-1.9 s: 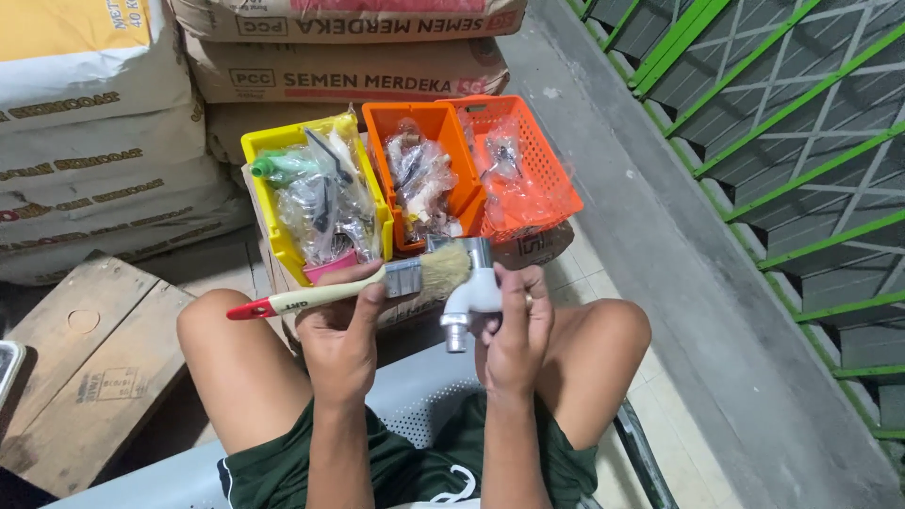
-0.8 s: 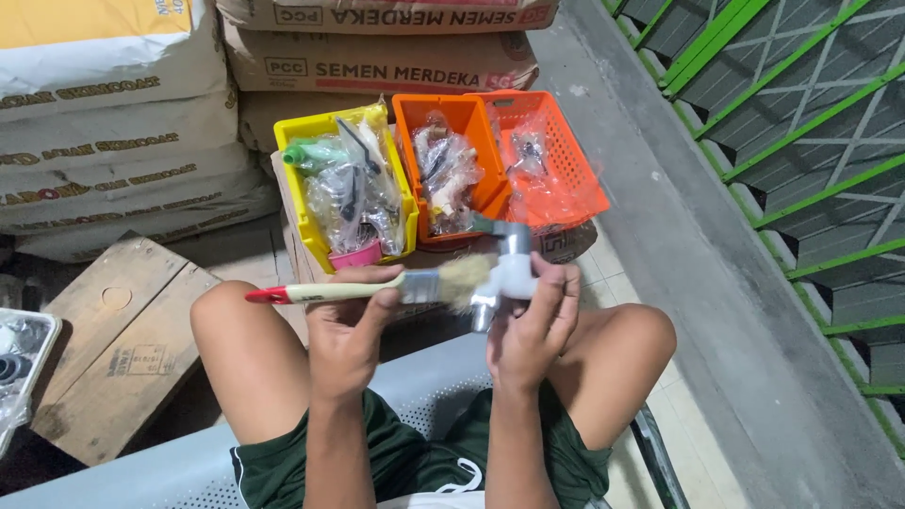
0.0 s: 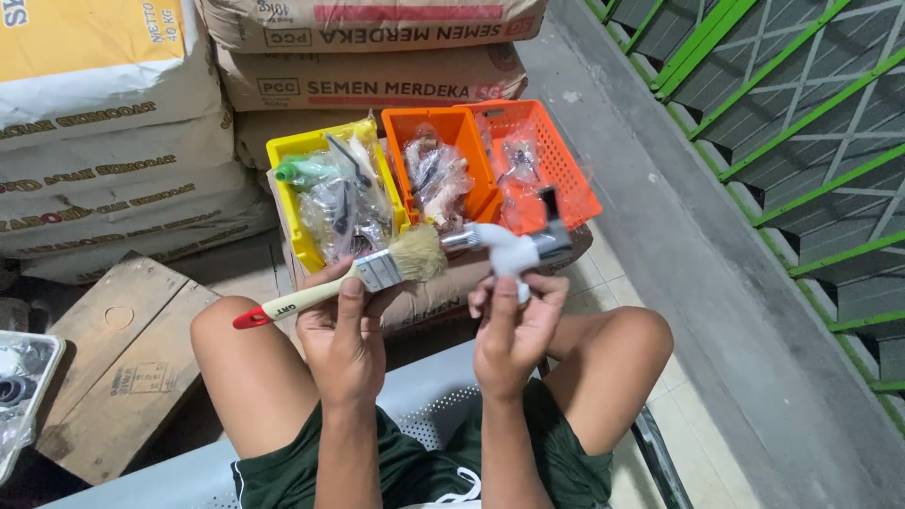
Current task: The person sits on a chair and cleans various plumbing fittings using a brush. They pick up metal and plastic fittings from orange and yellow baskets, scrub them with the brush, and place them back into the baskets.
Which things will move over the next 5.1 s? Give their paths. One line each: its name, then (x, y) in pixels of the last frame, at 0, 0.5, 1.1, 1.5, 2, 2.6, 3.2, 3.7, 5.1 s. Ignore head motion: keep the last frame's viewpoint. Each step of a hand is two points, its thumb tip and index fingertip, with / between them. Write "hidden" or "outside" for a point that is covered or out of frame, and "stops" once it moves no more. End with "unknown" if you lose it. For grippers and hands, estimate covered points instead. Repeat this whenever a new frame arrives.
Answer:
paintbrush with red-tipped cream handle: (346, 284) (358, 286) (375, 287) (396, 305) (341, 285) (407, 275) (373, 292) (498, 286) (491, 306)
white faucet with chrome lever: (512, 250) (463, 274) (486, 266) (480, 248) (448, 270) (414, 270) (393, 260) (369, 283) (398, 277)
left hand: (352, 281)/(349, 260) (378, 284)/(373, 268) (394, 285)/(388, 267) (416, 303)/(413, 287) (328, 278)/(354, 266) (426, 288)/(422, 256) (381, 274)/(390, 264) (337, 275)/(355, 258) (385, 276)/(382, 246)
right hand: (507, 279)/(521, 277) (473, 302)/(491, 301) (506, 279)/(496, 286) (498, 273)/(495, 272) (462, 288)/(471, 282) (451, 290)/(449, 268) (439, 301)/(422, 292) (513, 276)/(500, 261) (463, 289)/(460, 265)

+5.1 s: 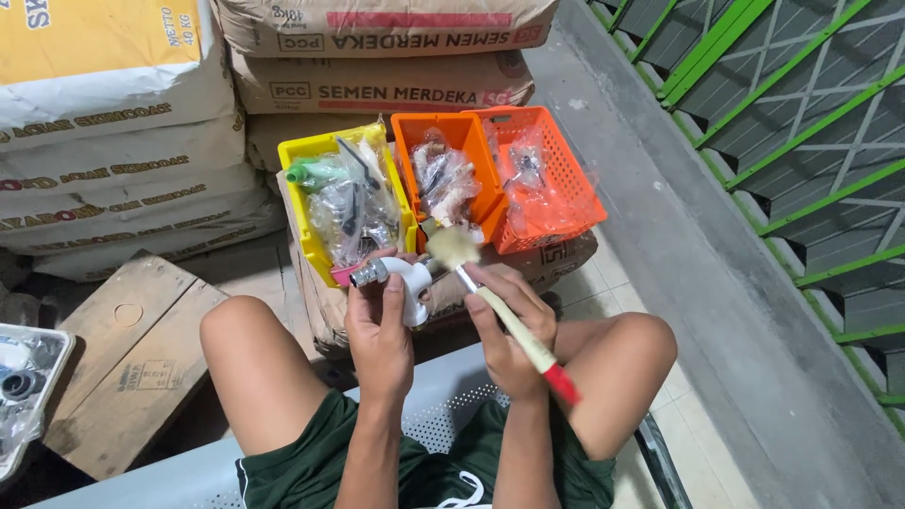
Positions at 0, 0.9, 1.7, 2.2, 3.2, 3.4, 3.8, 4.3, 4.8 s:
paintbrush with red-tipped cream handle: (498, 310) (518, 315) (509, 308) (519, 315) (493, 301) (505, 310) (504, 292) (518, 305) (527, 257)
white faucet with chrome lever: (406, 280) (382, 297) (400, 313) (390, 299) (390, 300) (384, 290) (404, 271) (417, 269) (415, 240)
left hand: (393, 278)/(390, 249) (353, 277)/(390, 266) (358, 267)/(428, 337) (349, 266)/(419, 264) (354, 273)/(394, 265) (356, 278)/(385, 265) (399, 270)/(410, 248) (403, 270)/(420, 255) (414, 241)/(419, 235)
right hand: (470, 292)/(468, 268) (498, 306)/(479, 296) (484, 292)/(467, 270) (497, 304)/(469, 291) (498, 296)/(476, 259) (510, 304)/(484, 268) (489, 286)/(478, 246) (511, 281)/(501, 241) (499, 252)/(489, 214)

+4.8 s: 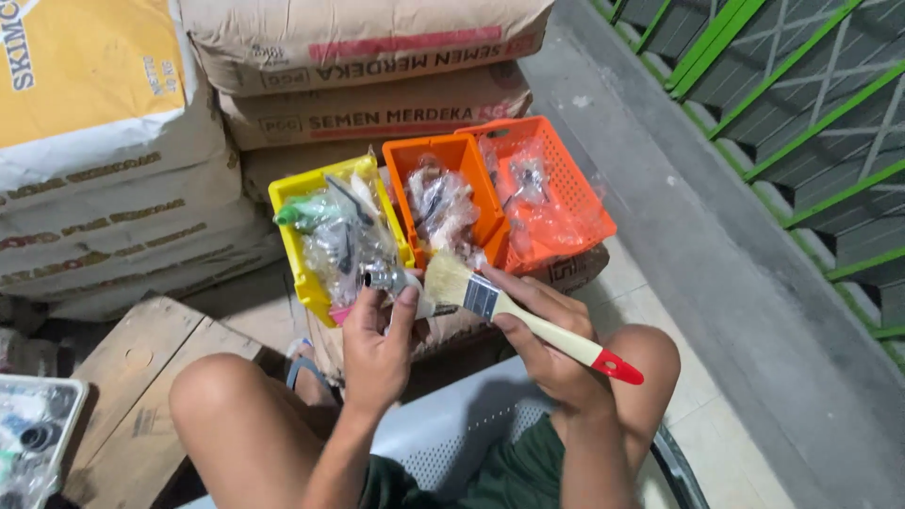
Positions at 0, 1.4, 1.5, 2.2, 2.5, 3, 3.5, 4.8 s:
paintbrush with red-tipped cream handle: (526, 317) (504, 216) (499, 222) (506, 197) (493, 205) (498, 211) (518, 201) (513, 197)
white faucet with chrome lever: (410, 290) (426, 234) (421, 246) (415, 189) (401, 183) (414, 188) (430, 205) (417, 216)
left hand: (408, 292)/(414, 283) (411, 194)/(445, 233) (413, 197)/(443, 233) (400, 187)/(412, 189) (379, 170)/(410, 178) (399, 192)/(407, 193) (423, 222)/(430, 182) (394, 184)/(425, 212)
right hand: (495, 312)/(482, 269) (492, 207)/(482, 194) (487, 212)/(477, 200) (502, 192)/(487, 175) (485, 208)/(477, 184) (490, 214)/(484, 192) (523, 199)/(500, 179) (500, 196)/(495, 174)

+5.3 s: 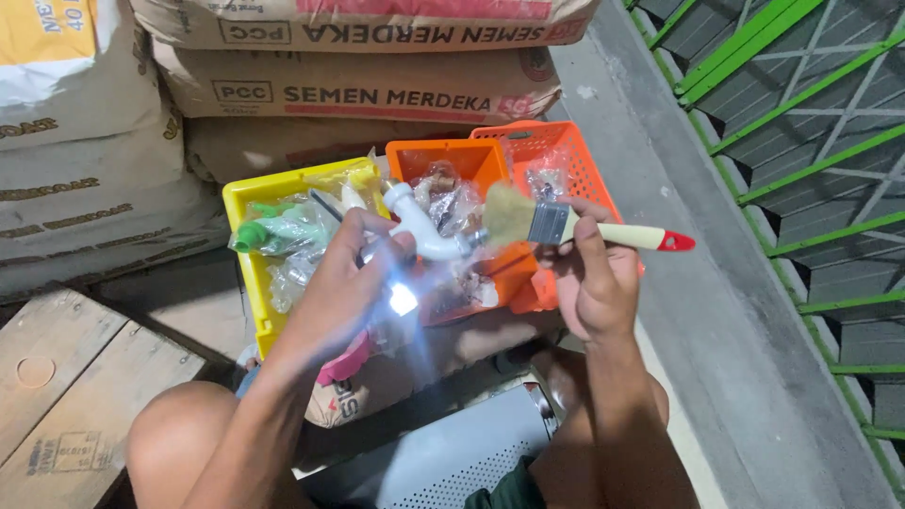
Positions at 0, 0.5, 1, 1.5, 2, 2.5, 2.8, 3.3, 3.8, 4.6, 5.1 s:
paintbrush with red-tipped cream handle: (585, 229) (607, 236) (574, 271) (567, 275) (577, 280) (572, 284) (566, 292) (577, 270) (550, 275) (605, 277) (581, 263)
white faucet with chrome lever: (420, 236) (438, 250) (441, 257) (433, 233) (440, 236) (438, 229) (433, 219) (439, 232) (442, 232) (438, 243) (414, 227)
left hand: (404, 228)/(399, 239) (415, 253)/(433, 245) (421, 246)/(432, 250) (418, 242)/(434, 225) (429, 251)/(432, 210) (433, 255)/(434, 198) (431, 254)/(444, 266) (446, 266)/(430, 235) (427, 263)/(436, 219) (437, 261)/(436, 228) (383, 215)/(409, 220)
right hand: (582, 222)/(563, 202) (623, 234)/(590, 207) (565, 268)/(545, 243) (554, 270)/(534, 245) (562, 277)/(556, 244) (557, 278)/(542, 247) (543, 288)/(536, 259) (546, 280)/(539, 252) (534, 261)/(534, 236) (606, 276)/(609, 234) (587, 262)/(572, 222)

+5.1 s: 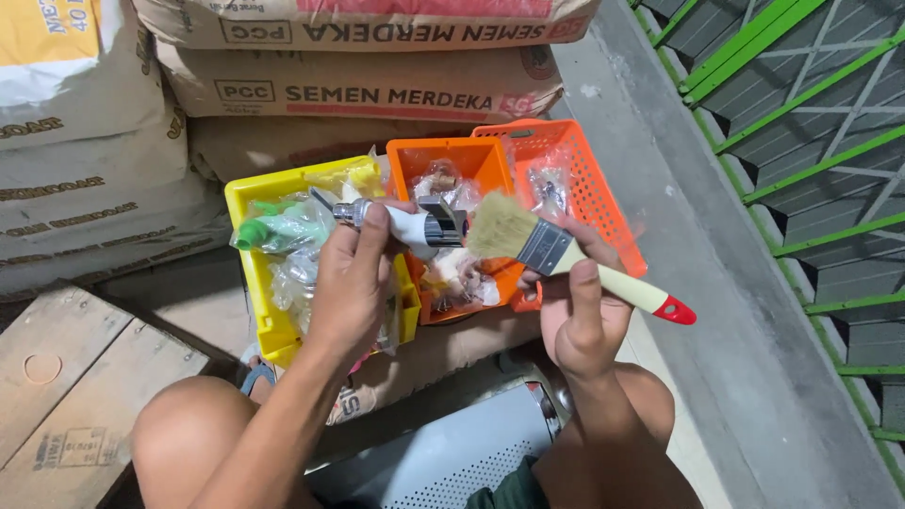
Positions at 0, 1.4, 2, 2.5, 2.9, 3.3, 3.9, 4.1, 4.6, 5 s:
paintbrush with red-tipped cream handle: (580, 262) (547, 280) (539, 305) (525, 311) (533, 304) (541, 290) (542, 278) (613, 237) (510, 244) (515, 217)
white faucet with chrome lever: (413, 226) (412, 281) (390, 287) (379, 287) (403, 294) (418, 304) (440, 283) (416, 263) (379, 227) (373, 224)
clear plastic bag: (605, 235) (605, 235) (605, 235) (605, 235) (605, 235) (605, 235) (605, 235) (605, 235) (605, 235) (631, 266)
left hand: (381, 214)/(408, 219) (373, 221)/(444, 322) (391, 228)/(477, 239) (381, 222)/(476, 229) (407, 229)/(481, 213) (420, 233)/(475, 211) (434, 243)/(465, 217) (406, 223)/(437, 214) (382, 232)/(392, 209) (380, 227)/(385, 198)
right hand: (586, 260)/(571, 220) (529, 280)/(515, 247) (517, 307)/(490, 288) (517, 318)/(489, 295) (515, 307)/(499, 272) (522, 290)/(508, 259) (502, 274)/(489, 246) (595, 220)/(578, 218) (501, 243)/(516, 200) (556, 271)/(569, 235)

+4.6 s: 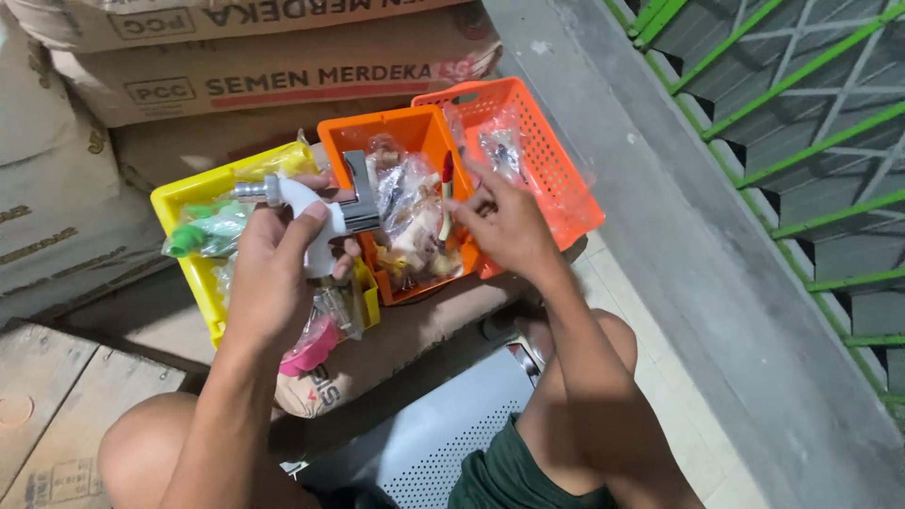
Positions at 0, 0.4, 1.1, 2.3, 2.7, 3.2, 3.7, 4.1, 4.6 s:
paintbrush with red-tipped cream handle: (447, 209) (447, 181) stops
white faucet with chrome lever: (317, 212) (309, 210) (324, 209) (445, 230) (490, 225) (582, 172) (481, 252) (443, 249) (423, 259)
clear plastic bag: (544, 209) (556, 210) (561, 190) (418, 238) (395, 223) (410, 215) (440, 288) (447, 272) (433, 261)
left hand: (318, 217)/(329, 192) (315, 212)/(318, 182) (325, 209)/(330, 185) (411, 246)/(412, 193) (343, 192)/(360, 191) (326, 196)/(358, 197) (373, 220)/(416, 220) (375, 217)/(415, 198) (362, 226)/(377, 210)
right hand: (452, 212)/(462, 167) (515, 233)/(525, 196) (551, 204)/(545, 193) (474, 204)/(459, 226) (538, 182)/(481, 168) (654, 176)/(601, 163) (561, 238)/(500, 232) (470, 226)/(449, 214) (458, 233)/(472, 284)

